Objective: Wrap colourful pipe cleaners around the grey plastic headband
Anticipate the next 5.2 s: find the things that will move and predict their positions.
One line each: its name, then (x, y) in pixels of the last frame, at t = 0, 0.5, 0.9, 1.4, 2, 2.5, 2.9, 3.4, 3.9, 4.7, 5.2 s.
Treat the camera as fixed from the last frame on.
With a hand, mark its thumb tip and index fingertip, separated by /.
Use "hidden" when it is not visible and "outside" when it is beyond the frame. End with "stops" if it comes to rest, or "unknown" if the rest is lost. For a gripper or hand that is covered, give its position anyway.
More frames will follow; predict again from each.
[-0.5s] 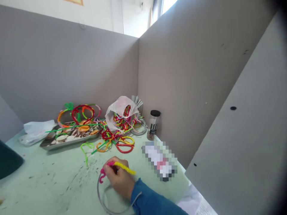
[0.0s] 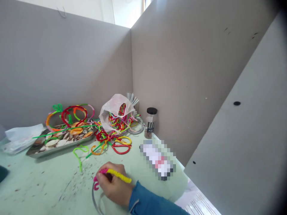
grey plastic headband with yellow-wrapped end: (114, 193) (106, 196) (85, 175) (85, 183) (71, 202) (69, 196) (66, 203) (70, 201) (65, 201) (76, 199) (70, 194)
pink pipe cleaner: (99, 177) (92, 176) (80, 159) (81, 167) (66, 171) (75, 169) (65, 179) (77, 174) (70, 171) (82, 174) (67, 183)
right hand: (99, 175)/(96, 178) (94, 172)/(93, 176) (84, 152)/(83, 160) (81, 159)/(81, 159) (72, 173)/(73, 174) (74, 166)/(72, 177) (72, 175)/(68, 174) (75, 169)/(75, 177) (68, 171)/(72, 169) (78, 172)/(76, 179) (75, 173)/(72, 172)

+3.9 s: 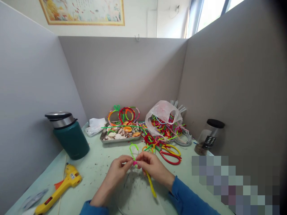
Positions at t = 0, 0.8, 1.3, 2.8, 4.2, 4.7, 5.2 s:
grey plastic headband with yellow-wrapped end: (136, 190) (144, 192) (137, 184) (138, 198) (142, 188) (145, 183) (142, 184)
pink pipe cleaner: (136, 163) (145, 170) (133, 173) (130, 174) (134, 177) (142, 160) (135, 158)
left hand: (135, 160)/(135, 165) (142, 167)/(140, 166) (138, 167)/(135, 171) (136, 165)/(135, 164) unknown
right hand: (137, 162)/(137, 161) (139, 166)/(140, 172) (139, 167)/(135, 164) (138, 169)/(133, 167) (136, 175)/(135, 168) (140, 160)/(140, 162) unknown

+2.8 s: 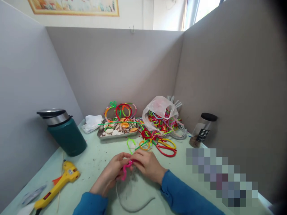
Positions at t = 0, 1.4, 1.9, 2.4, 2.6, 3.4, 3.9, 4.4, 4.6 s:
grey plastic headband with yellow-wrapped end: (135, 188) (138, 179) (142, 175) (138, 176) (136, 177) (139, 187) (134, 186) (137, 186) (135, 182)
pink pipe cleaner: (127, 167) (131, 170) (138, 153) (132, 152) (132, 158) (139, 165) (124, 171) (139, 163) (137, 159)
right hand: (134, 162)/(130, 161) (133, 168)/(131, 161) (136, 154)/(137, 156) unknown

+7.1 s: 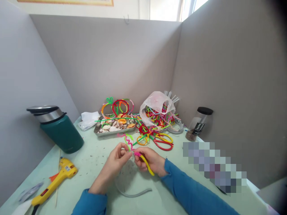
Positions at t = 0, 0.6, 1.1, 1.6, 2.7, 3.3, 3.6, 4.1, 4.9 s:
grey plastic headband with yellow-wrapped end: (134, 175) (133, 172) (134, 177) (131, 181) (134, 177) (133, 180) (133, 181) (135, 177) (134, 169)
pink pipe cleaner: (131, 146) (131, 153) (129, 158) (132, 157) (134, 156) (128, 161) (129, 157) (130, 149) (129, 151)
left hand: (134, 151)/(130, 151) (131, 150)/(132, 156) (130, 154)/(129, 161) (133, 155)/(131, 158) (135, 154)/(135, 155) (132, 152)/(131, 155) (132, 154)/(132, 155) (133, 151)/(135, 154) (126, 145)/(126, 145)
right hand: (135, 153)/(136, 160) (133, 151)/(133, 151) (133, 157)/(132, 157) (136, 157)/(131, 156) (131, 158)/(134, 166) (133, 156)/(130, 156) (133, 153)/(133, 156) (135, 156)/(135, 161) (133, 148)/(127, 161)

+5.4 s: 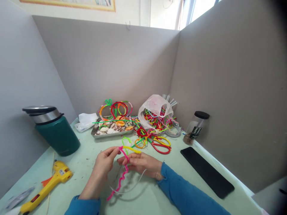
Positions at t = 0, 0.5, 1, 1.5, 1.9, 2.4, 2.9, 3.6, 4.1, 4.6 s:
grey plastic headband with yellow-wrapped end: (126, 170) (125, 172) (125, 178) (125, 165) (124, 168) (127, 172) (129, 167) (125, 180) (124, 171) (121, 170)
pink pipe cleaner: (123, 171) (119, 149) (130, 147) (122, 154) (126, 158) (131, 156) (130, 164) (137, 158) (136, 176) (136, 176)
left hand: (121, 147)/(121, 150) (118, 147)/(119, 148) (125, 152)/(125, 156) (115, 144)/(116, 146) (117, 147)/(118, 148) (121, 149)/(121, 153) (121, 147)/(121, 151) (126, 153)/(126, 158) (120, 147)/(122, 150) (119, 147)/(120, 148)
right hand: (132, 160)/(124, 164) (131, 158)/(134, 164) (136, 146)/(136, 152) (127, 166)/(122, 164) (133, 164)/(128, 166) (132, 162)/(128, 149) (123, 165)/(121, 160) (134, 157)/(134, 160) (129, 173)/(131, 177) (130, 173)/(129, 179)

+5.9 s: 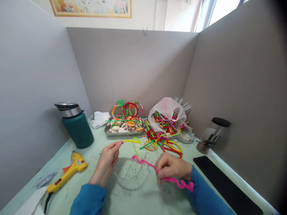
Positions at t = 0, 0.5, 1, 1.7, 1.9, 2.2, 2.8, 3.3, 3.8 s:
grey plastic headband with yellow-wrapped end: (127, 159) (134, 175) (134, 168) (134, 174) (133, 179) (133, 183) (134, 182) stops
pink pipe cleaner: (161, 174) (136, 167) (136, 167) (138, 168) (137, 167) (136, 167) (143, 158) (155, 136) (135, 148)
left hand: (123, 142)/(123, 143) (134, 150)/(132, 154) (134, 149)/(133, 151) (136, 154)/(136, 159) (134, 159)/(134, 165) (136, 163)/(135, 170) (135, 167)/(136, 173) (134, 161)/(136, 163) (134, 148)/(135, 146)
right hand: (159, 172)/(159, 179) (146, 149)/(145, 152) (136, 149)/(135, 151) (140, 152)/(139, 153) (143, 149)/(139, 149) (141, 149)/(138, 147) (150, 137)/(146, 136) (164, 128)/(161, 122) (137, 151)/(136, 134)

